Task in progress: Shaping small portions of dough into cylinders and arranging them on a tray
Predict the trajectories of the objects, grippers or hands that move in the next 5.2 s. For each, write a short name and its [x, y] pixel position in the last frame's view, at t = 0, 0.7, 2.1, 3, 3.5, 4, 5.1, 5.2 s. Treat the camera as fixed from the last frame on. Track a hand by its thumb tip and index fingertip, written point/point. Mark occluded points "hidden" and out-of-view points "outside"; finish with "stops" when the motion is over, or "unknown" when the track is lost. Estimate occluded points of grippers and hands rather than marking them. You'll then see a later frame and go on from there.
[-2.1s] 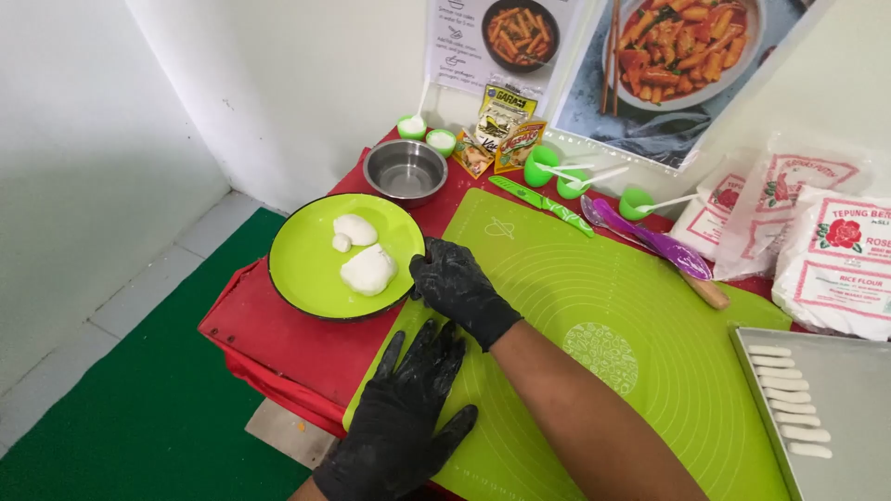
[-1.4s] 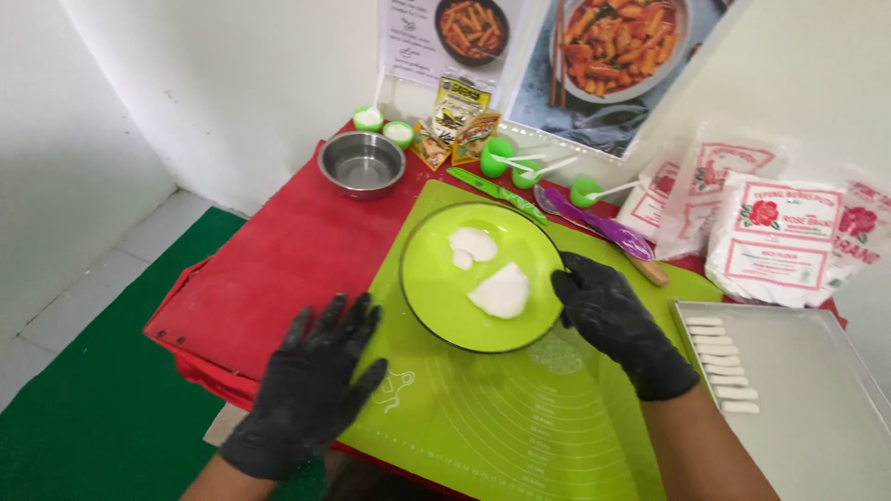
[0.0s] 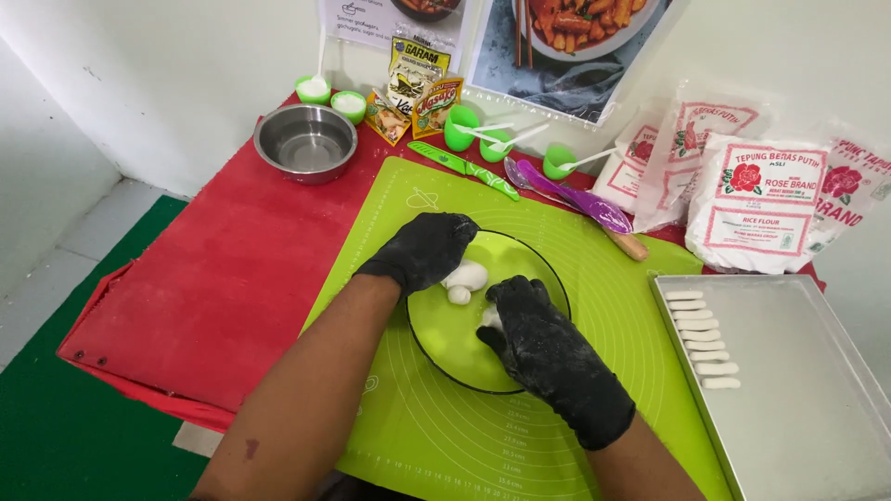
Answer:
green plate with black rim: [489, 312] [492, 326] [511, 319] stops
small white dough ball: [459, 295] [459, 295] [477, 326] [561, 275] [556, 276] [551, 277] [622, 298] [620, 300]
left hand: [471, 231]/[472, 229] [472, 243]/[463, 252] [474, 246]/[467, 254] [527, 273]/[539, 245] [527, 286]/[523, 277] [532, 255]/[538, 267] [499, 208]/[513, 210] [500, 210]/[502, 208]
right hand: [474, 335]/[484, 289] [478, 332]/[478, 282] [465, 335]/[484, 311] [529, 284]/[551, 257] [523, 293]/[522, 271] [529, 287]/[547, 262] [615, 260]/[603, 299] [628, 256]/[614, 314]

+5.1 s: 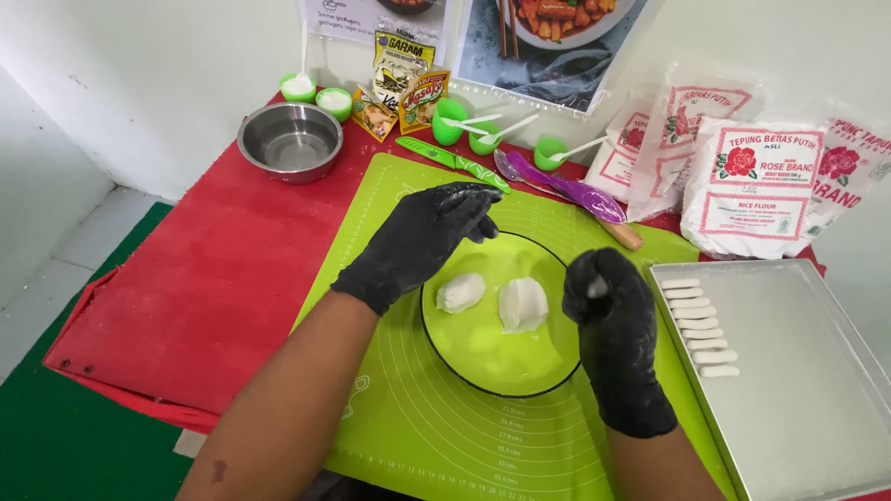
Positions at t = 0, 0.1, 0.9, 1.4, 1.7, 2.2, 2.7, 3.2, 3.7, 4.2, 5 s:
green plate with black rim: [501, 315] [501, 315] [498, 315] [501, 317] [497, 315] [497, 315] [495, 315] [495, 314] [496, 314] [496, 313] [446, 273]
small white dough ball: [597, 288] [594, 290] [571, 304] [567, 293] [565, 276] [566, 280] [566, 283] [567, 287] [582, 294] hidden hidden
left hand: [483, 201]/[499, 203] [485, 203]/[488, 201] [466, 232]/[455, 234] [472, 238]/[465, 242] [468, 238]/[464, 240] [471, 238]/[465, 236] [472, 239]/[464, 234] [471, 237]/[465, 233] [472, 237]/[465, 230] [464, 238]/[458, 235] [406, 196]/[402, 195]
right hand: [603, 250]/[593, 290] [617, 246]/[604, 306] [574, 265]/[556, 262] [561, 275]/[553, 282] [561, 256]/[551, 251] [618, 257]/[603, 319] [618, 249]/[598, 312] [570, 253]/[554, 248] [584, 251]/[583, 296] [595, 255]/[587, 312] [644, 251]/[623, 313]

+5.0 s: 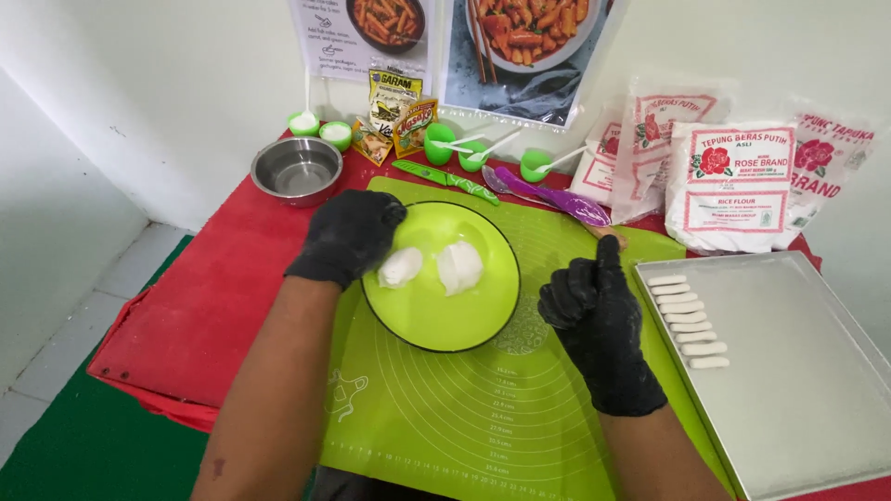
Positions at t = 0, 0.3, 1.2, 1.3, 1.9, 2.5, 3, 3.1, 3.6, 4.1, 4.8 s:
green plate with black rim: [440, 277] [366, 272] [219, 294] stops
left hand: [400, 208]/[398, 208] [311, 204]/[310, 212] [167, 247]/[165, 261] [162, 238]/[166, 247] [440, 227]/[459, 212] [486, 224]/[519, 229] [464, 206]/[460, 252] [465, 206]/[460, 247] [456, 203]/[512, 210] [413, 202]/[475, 182] [384, 184]/[433, 155]
right hand: [609, 243]/[594, 301] [531, 271]/[526, 261] [550, 253]/[562, 306] [557, 253]/[566, 310] [515, 264]/[490, 283] [470, 304]/[480, 244] [519, 274]/[529, 222] [501, 276]/[516, 226] [489, 275]/[474, 241] [428, 321]/[425, 264] [428, 322]/[417, 270]

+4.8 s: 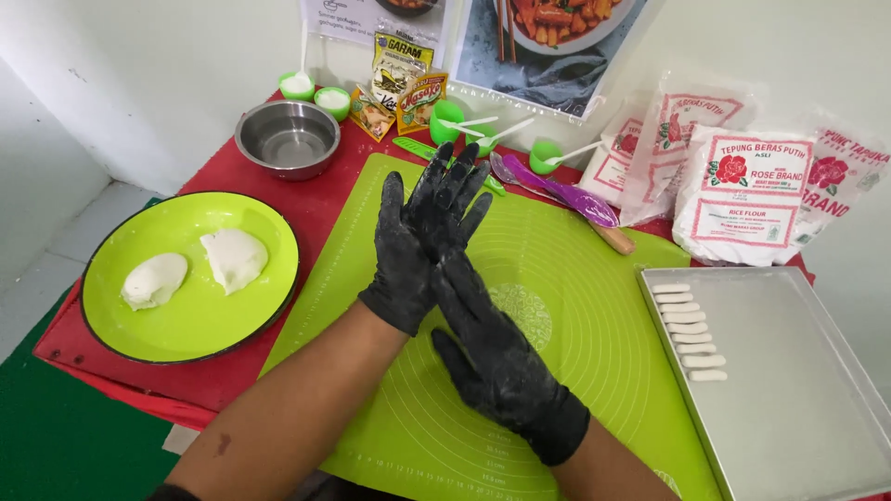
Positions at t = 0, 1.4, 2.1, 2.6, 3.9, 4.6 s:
left hand: [394, 172]/[450, 144] [551, 268]/[557, 252] [536, 254]/[541, 247] [535, 260]/[542, 255] [544, 270]/[543, 273] [547, 264]/[548, 256]
right hand: [438, 333]/[433, 276] [530, 268]/[552, 246] [524, 273]/[552, 233] [523, 272]/[540, 241] [528, 267]/[549, 244] [512, 279]/[537, 236]

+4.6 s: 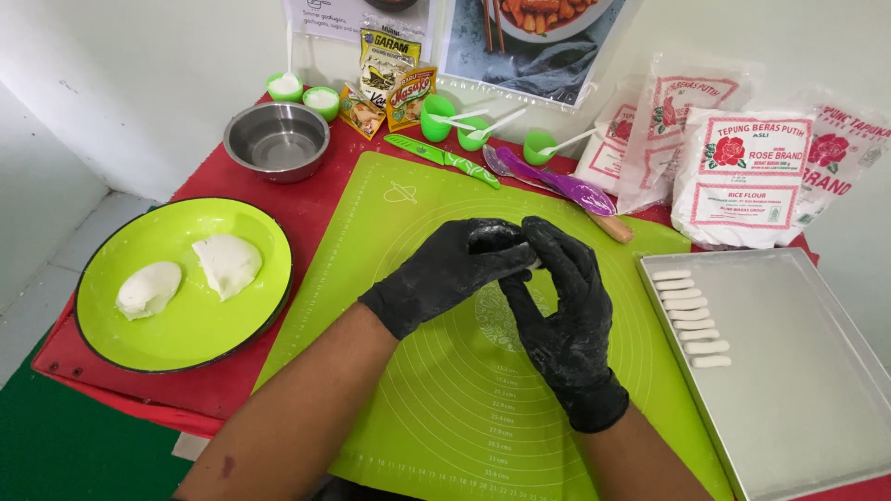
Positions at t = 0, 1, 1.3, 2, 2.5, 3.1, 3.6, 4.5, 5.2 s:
small white dough ball: [535, 260] [500, 247] [447, 251] hidden hidden [453, 255] [488, 257] [470, 257] [481, 286]
left hand: [541, 255]/[541, 247] [467, 205]/[544, 217] [417, 177]/[485, 167] [469, 199]/[542, 210] [417, 178]/[487, 166] [398, 175]/[461, 154] [461, 197]/[526, 196] [423, 186]/[488, 171] [440, 184]/[522, 178]
right hand: [506, 272]/[529, 228] [498, 284]/[488, 242] [463, 309]/[447, 265] [453, 320]/[460, 253] [456, 349]/[437, 287] [479, 310]/[457, 265] [483, 300]/[495, 234] [481, 300]/[477, 248] [474, 297]/[477, 262]

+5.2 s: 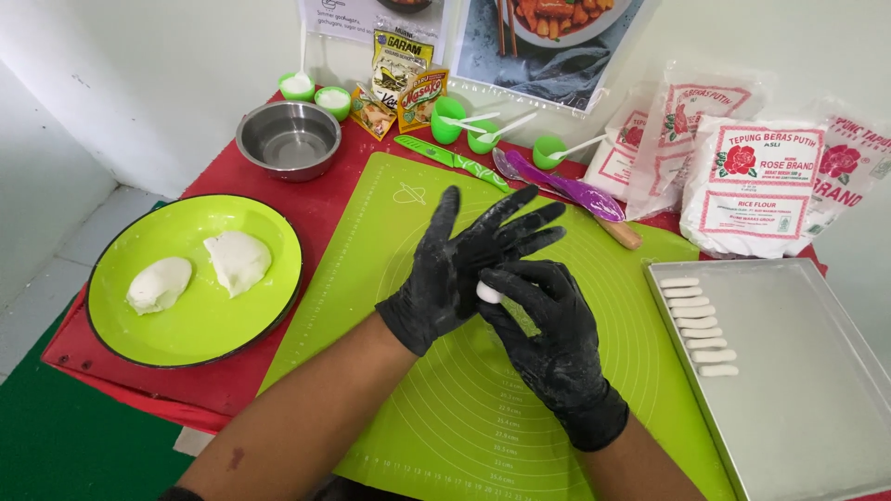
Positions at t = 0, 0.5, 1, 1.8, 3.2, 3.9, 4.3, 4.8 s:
small white dough ball: [490, 291] [554, 260] [555, 266] [547, 262] [551, 263] [548, 252] [547, 255] [535, 229]
left hand: [451, 189]/[533, 184] [551, 257]/[565, 248] [546, 265]/[556, 258] [557, 272]/[558, 256] [539, 255]/[551, 260] [548, 253]/[560, 242] [557, 268]/[559, 242] [532, 225]/[544, 219]
right hand: [483, 302]/[487, 267] [552, 268]/[564, 242] [541, 270]/[563, 237] [533, 267]/[557, 243] [554, 271]/[559, 229] [549, 261]/[567, 249] [562, 260]/[569, 259] [561, 272]/[562, 273]

